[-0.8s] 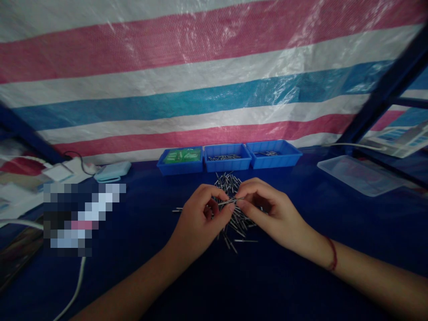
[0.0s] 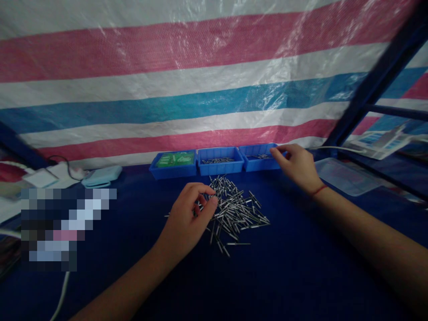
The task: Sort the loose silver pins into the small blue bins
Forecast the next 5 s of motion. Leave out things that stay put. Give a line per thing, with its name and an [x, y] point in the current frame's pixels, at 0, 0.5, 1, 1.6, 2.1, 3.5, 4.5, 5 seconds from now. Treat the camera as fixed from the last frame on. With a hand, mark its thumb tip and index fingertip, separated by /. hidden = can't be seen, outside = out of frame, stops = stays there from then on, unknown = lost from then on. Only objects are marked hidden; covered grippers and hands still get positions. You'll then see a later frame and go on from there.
silver pin: [168, 216] [168, 216] [182, 212] [224, 207] [225, 207] [261, 155] hidden hidden
silver pin: hidden hidden hidden hidden hidden hidden [189, 196] [222, 205]
left hand: [213, 198]/[214, 195] [171, 210]/[176, 204] [182, 211]/[180, 215] [223, 207]/[224, 218] [228, 210]/[231, 214] [216, 203]/[217, 191] [183, 196]/[184, 200] [219, 207]/[222, 212]
right hand: [273, 149]/[273, 153] [258, 168]/[254, 167] [250, 177]/[245, 176] [229, 205]/[225, 203] [229, 208]/[226, 207] [266, 153]/[267, 156] [241, 190]/[236, 178] [227, 207]/[226, 206]

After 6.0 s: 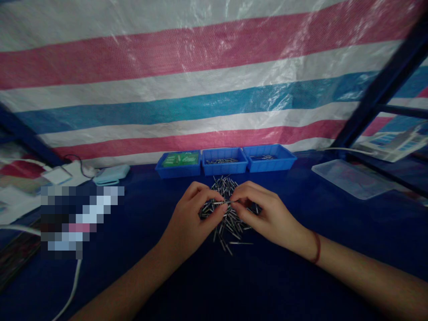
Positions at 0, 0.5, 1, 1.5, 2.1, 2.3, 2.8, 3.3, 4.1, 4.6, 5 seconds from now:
silver pin: [222, 202] [226, 203] [268, 156] hidden hidden hidden hidden hidden hidden hidden hidden
silver pin: hidden hidden hidden hidden [213, 216] [228, 205] [226, 196] [230, 202] [225, 201] [221, 202] [269, 157]
left hand: [223, 205]/[223, 202] [222, 204]/[219, 206] [223, 208]/[223, 196] [219, 217]/[218, 211] [213, 216]/[211, 219] [221, 208]/[224, 208] [218, 200]/[223, 200] [228, 209]/[233, 204] [223, 207]/[224, 203] [224, 205]/[221, 205] [225, 207]/[225, 195]
right hand: [235, 207]/[232, 207] [235, 204]/[231, 209] [273, 153]/[273, 154] [253, 179]/[247, 176] [245, 191]/[240, 191] [236, 207]/[231, 202] [236, 199]/[233, 201] [235, 203]/[233, 202] [235, 203]/[236, 200] [232, 209]/[229, 210] [277, 155]/[277, 153]

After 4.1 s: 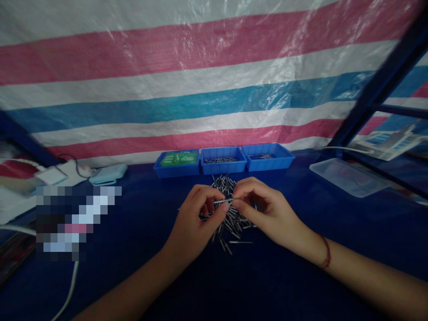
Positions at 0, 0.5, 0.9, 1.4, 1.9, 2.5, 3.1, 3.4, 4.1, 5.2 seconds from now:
silver pin: [224, 201] [221, 201] [267, 156] hidden hidden hidden hidden hidden hidden hidden
silver pin: hidden hidden hidden hidden hidden [226, 203] [230, 207] [228, 203] [228, 206] [260, 150]
left hand: [223, 206]/[224, 202] [224, 204]/[220, 205] [224, 206]/[224, 194] [198, 194]/[203, 195] [205, 203]/[205, 204] [222, 205]/[225, 206] [228, 212]/[232, 207] [225, 209]/[229, 206] [227, 212]/[229, 210] [218, 203]/[217, 186]
right hand: [235, 202]/[235, 200] [231, 209]/[228, 209] [275, 154]/[275, 152] [250, 184]/[252, 190] [245, 189]/[248, 195] [230, 216]/[224, 208] [233, 212]/[234, 219] [233, 205]/[231, 205] [233, 209]/[229, 207] [268, 155]/[264, 154]

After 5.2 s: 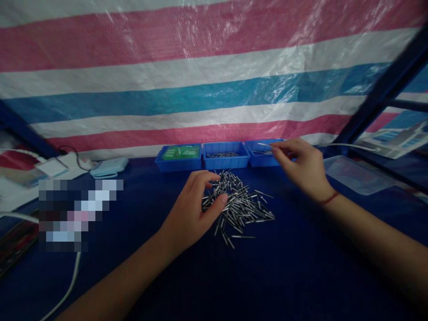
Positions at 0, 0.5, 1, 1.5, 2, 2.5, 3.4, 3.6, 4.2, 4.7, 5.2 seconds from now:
left hand: [222, 197]/[221, 180] [187, 188]/[194, 189] [194, 196]/[193, 197] [195, 199]/[195, 201] [197, 202]/[198, 201] [198, 205]/[197, 206] [225, 197]/[227, 200] [225, 201]/[228, 197] [231, 201]/[233, 199] [231, 203]/[229, 201] [231, 202]/[225, 201]
right hand: [274, 150]/[269, 149] [268, 160]/[263, 157] [256, 174]/[249, 170] [253, 179]/[246, 175] [247, 190]/[239, 189] [246, 190]/[240, 190] [230, 206]/[231, 215] [235, 198]/[232, 201] [240, 198]/[237, 197] [242, 199]/[239, 199] [235, 204]/[230, 206]

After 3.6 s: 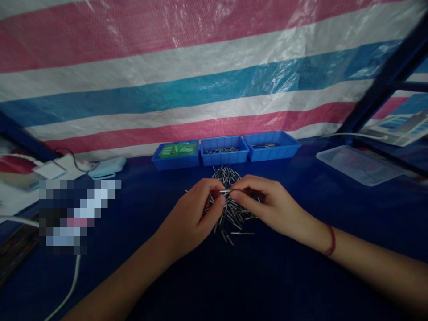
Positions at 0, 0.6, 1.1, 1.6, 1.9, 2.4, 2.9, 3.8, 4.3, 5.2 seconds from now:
silver pin: [226, 191] [231, 192] [227, 194] [223, 195] [268, 131] hidden hidden hidden hidden hidden
silver pin: hidden hidden hidden hidden hidden hidden [193, 191] [229, 201] [223, 197] [234, 176]
left hand: [222, 199]/[225, 194] [228, 199]/[231, 195] [228, 200]/[227, 198] [228, 199]/[222, 199] [229, 201]/[227, 187] [198, 180]/[199, 177] [188, 191]/[187, 193] [230, 209]/[232, 210] [225, 201]/[223, 199] [224, 198]/[221, 187]
right hand: [232, 195]/[230, 198] [237, 195]/[235, 194] [239, 196]/[236, 196] [232, 202]/[227, 203] [276, 140]/[271, 145] [265, 159]/[261, 161] [252, 182]/[251, 186] [234, 203]/[229, 204] [235, 200]/[232, 201] [247, 176]/[245, 186]

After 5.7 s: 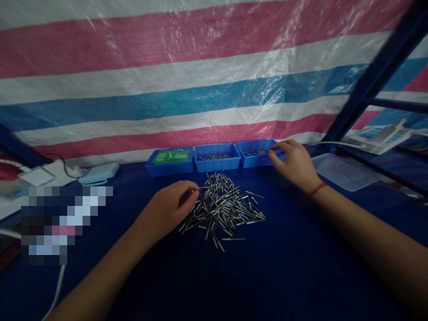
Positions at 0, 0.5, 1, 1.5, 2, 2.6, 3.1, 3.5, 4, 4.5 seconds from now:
silver pin: hidden hidden [194, 186] [216, 199] [219, 203] [220, 201] [212, 199] [218, 200] [258, 152] hidden
left hand: [198, 194]/[200, 193] [196, 201]/[194, 204] [188, 187]/[186, 194] [212, 201]/[212, 212] [220, 206]/[222, 216] [220, 206]/[221, 208] [215, 202]/[215, 200] [215, 202]/[212, 205] [215, 203]/[215, 199] [183, 193]/[189, 192]
right hand: [271, 152]/[269, 151] [249, 173]/[246, 173] [237, 188]/[231, 188] [223, 203]/[220, 199] [223, 206]/[219, 204] [225, 203]/[222, 202] [222, 205]/[219, 205] [223, 200]/[220, 208] [264, 152]/[265, 158] [242, 179]/[244, 186]

